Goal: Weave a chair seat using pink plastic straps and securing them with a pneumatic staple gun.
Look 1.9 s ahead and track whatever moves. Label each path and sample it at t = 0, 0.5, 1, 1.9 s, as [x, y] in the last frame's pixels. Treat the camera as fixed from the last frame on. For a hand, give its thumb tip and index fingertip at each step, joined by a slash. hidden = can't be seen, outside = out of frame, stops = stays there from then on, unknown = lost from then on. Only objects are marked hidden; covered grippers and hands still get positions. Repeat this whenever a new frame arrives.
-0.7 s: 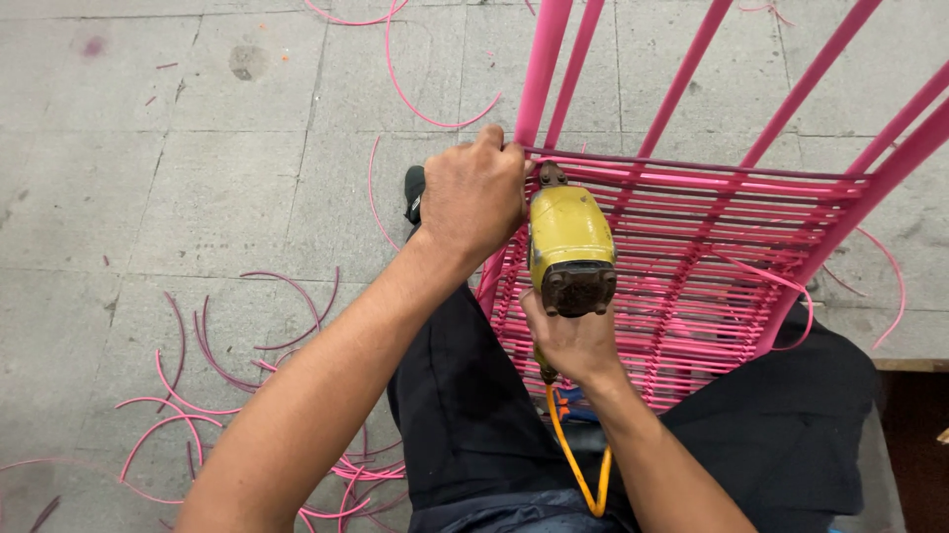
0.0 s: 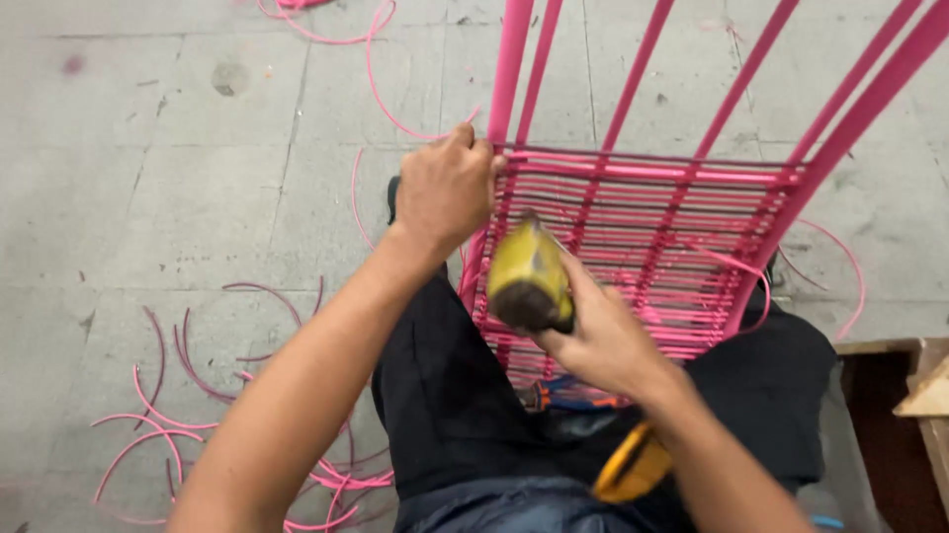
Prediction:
yellow pneumatic staple gun: [534, 281] [636, 406] [637, 412] [634, 422]
dark maroon plastic strap: [641, 157] [656, 154] [657, 165] [659, 168]
left hand: [502, 167]/[480, 164] [466, 178]/[449, 183] [502, 164]/[486, 149] [508, 165]/[496, 164]
right hand: [534, 332]/[543, 242] [614, 453]/[621, 368] [616, 459]/[618, 385] [597, 322]/[590, 281]

